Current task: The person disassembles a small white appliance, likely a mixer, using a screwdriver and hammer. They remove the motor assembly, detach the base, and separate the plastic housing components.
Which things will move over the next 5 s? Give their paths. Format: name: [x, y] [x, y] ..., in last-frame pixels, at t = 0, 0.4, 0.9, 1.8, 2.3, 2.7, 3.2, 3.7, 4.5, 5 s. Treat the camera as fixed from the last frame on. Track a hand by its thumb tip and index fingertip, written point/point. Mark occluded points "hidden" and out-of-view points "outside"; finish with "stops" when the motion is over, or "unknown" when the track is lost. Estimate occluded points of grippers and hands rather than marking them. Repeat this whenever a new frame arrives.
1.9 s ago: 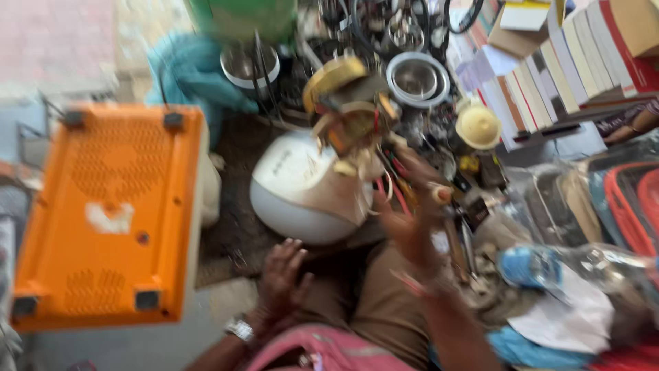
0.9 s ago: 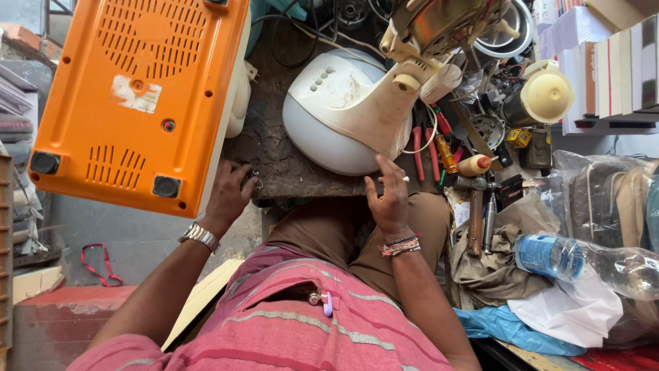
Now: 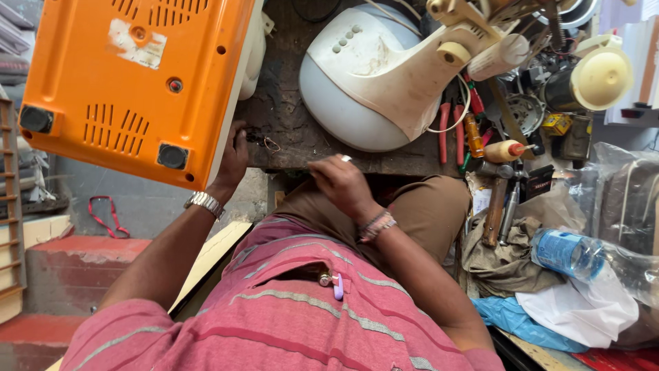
white table fan with exposed motor: [402, 64] [402, 64] [402, 64] [402, 64] [402, 64] [402, 64] [402, 64] [416, 45] [413, 43] [409, 46]
left hand: [245, 133]/[244, 125] [239, 143]/[239, 134] [254, 141]/[253, 136] [262, 136]/[253, 137] [279, 145]/[272, 142] [330, 100]/[325, 97] outside outside outside outside
right hand: [313, 175]/[310, 165] [274, 143]/[279, 141] [282, 150]/[280, 132] [348, 161]/[346, 159] [357, 163]/[356, 159] [428, 147]/[426, 135] [596, 7]/outside outside outside outside

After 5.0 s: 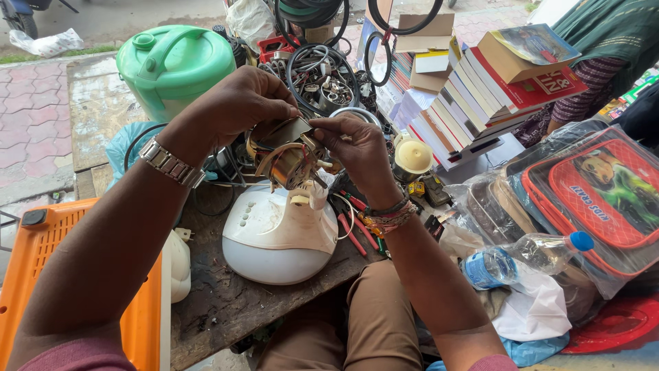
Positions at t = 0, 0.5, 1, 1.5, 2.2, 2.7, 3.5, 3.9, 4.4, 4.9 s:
orange-handled screwdriver: [365, 220] [365, 220] [365, 220] [365, 220] [363, 211] [416, 185] [401, 189] [400, 189] [380, 211] [391, 195]
right hand: [317, 135]/[311, 122] [315, 135]/[310, 123] [316, 132]/[310, 120] [356, 150]/[355, 144] [367, 220]/[369, 208] [447, 214]/[468, 201] [430, 218]/[448, 207] [430, 219]/[448, 208] [396, 256]/[405, 259] [441, 232]/[455, 207]

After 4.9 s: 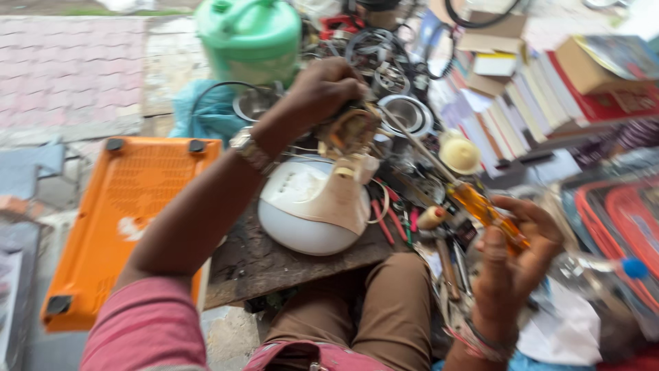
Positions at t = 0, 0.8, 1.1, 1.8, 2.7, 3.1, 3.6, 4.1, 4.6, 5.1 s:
orange-handled screwdriver: [451, 180] [446, 185] [444, 186] [449, 177] [452, 175] [452, 176] [454, 172] [451, 166] [448, 171] [445, 174]
right hand: [496, 226]/[512, 206] [459, 217]/[481, 206] [430, 227]/[464, 190] [465, 200]/[474, 192] [444, 220]/[480, 185] [444, 214]/[481, 182] [454, 203]/[488, 186] [469, 186]/[483, 188] [461, 192]/[465, 185] [463, 198]/[457, 179]

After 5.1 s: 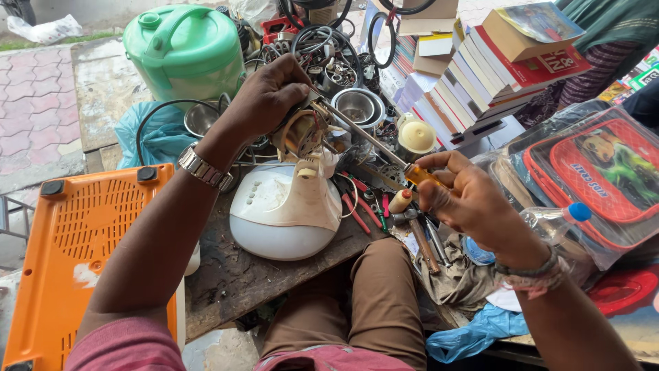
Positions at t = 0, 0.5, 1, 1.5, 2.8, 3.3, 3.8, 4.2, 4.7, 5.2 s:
orange-handled screwdriver: [399, 163] [399, 165] [394, 163] [395, 157] [382, 154] [387, 159] [384, 214] [371, 195] [358, 202] [358, 202]
left hand: [304, 88]/[307, 86] [305, 86]/[305, 84] [305, 85]/[303, 85] [305, 85]/[305, 82] [300, 86]/[300, 81] [297, 85]/[304, 84] [281, 72]/[282, 79] [223, 108]/[228, 105] [229, 103]/[227, 122] [235, 119]/[229, 123]
right hand: [421, 182]/[413, 165] [418, 177]/[410, 164] [416, 192]/[422, 163] [419, 193]/[429, 160] [410, 192]/[398, 155] [424, 165]/[401, 154] [388, 225]/[386, 215] [366, 210]/[381, 190] [362, 231]/[367, 208] [362, 235]/[365, 214]

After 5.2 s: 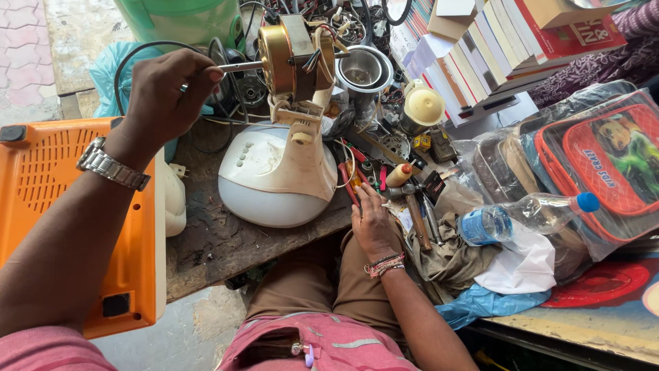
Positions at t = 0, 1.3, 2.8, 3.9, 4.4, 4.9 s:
wooden-handled ball-peen hammer: [416, 216] [453, 198] outside [326, 203] [317, 140] [320, 204]
left hand: [216, 71]/[210, 76] [220, 68]/[219, 83] [214, 58]/[219, 91] [220, 66]/[226, 76] [213, 55]/[219, 78] [221, 64]/[214, 72]
right hand: [354, 208]/[358, 187] [462, 222]/[466, 198] [330, 24]/outside [339, 224]/[334, 203] [333, 168]/[327, 142] [329, 226]/[325, 201]

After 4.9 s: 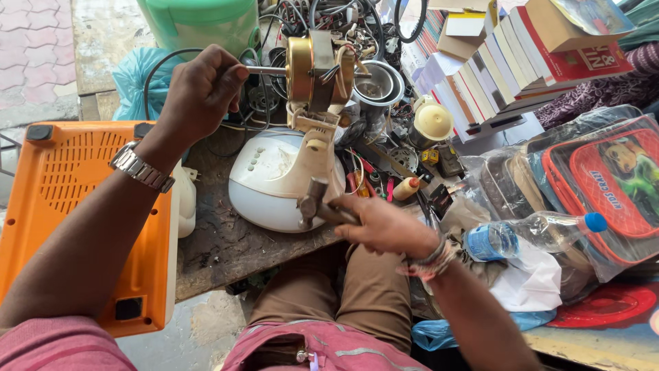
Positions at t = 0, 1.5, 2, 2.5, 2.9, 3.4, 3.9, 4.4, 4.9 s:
wooden-handled ball-peen hammer: [332, 212] [346, 243] [370, 225] [370, 225] [370, 225] [370, 225] [370, 225] [370, 225] [360, 226]
white cylindrical capacitor: [339, 108] [339, 108] [339, 108] [365, 77] outside hidden hidden hidden hidden
left hand: [243, 71]/[236, 78] [245, 63]/[246, 63] [242, 52]/[244, 80] [239, 52]/[242, 78] [237, 51]/[243, 78] [239, 53]/[243, 81] [242, 55]/[245, 82] [248, 66]/[244, 71] [225, 34]/[234, 85]
right hand: [338, 234]/[335, 209] [343, 263]/[345, 243] [367, 165]/[368, 153] [359, 76]/[364, 57] [344, 8]/outside [323, 129]/[310, 60] [363, 53]/[360, 38] [394, 132]/[414, 105] [362, 227]/[364, 223]

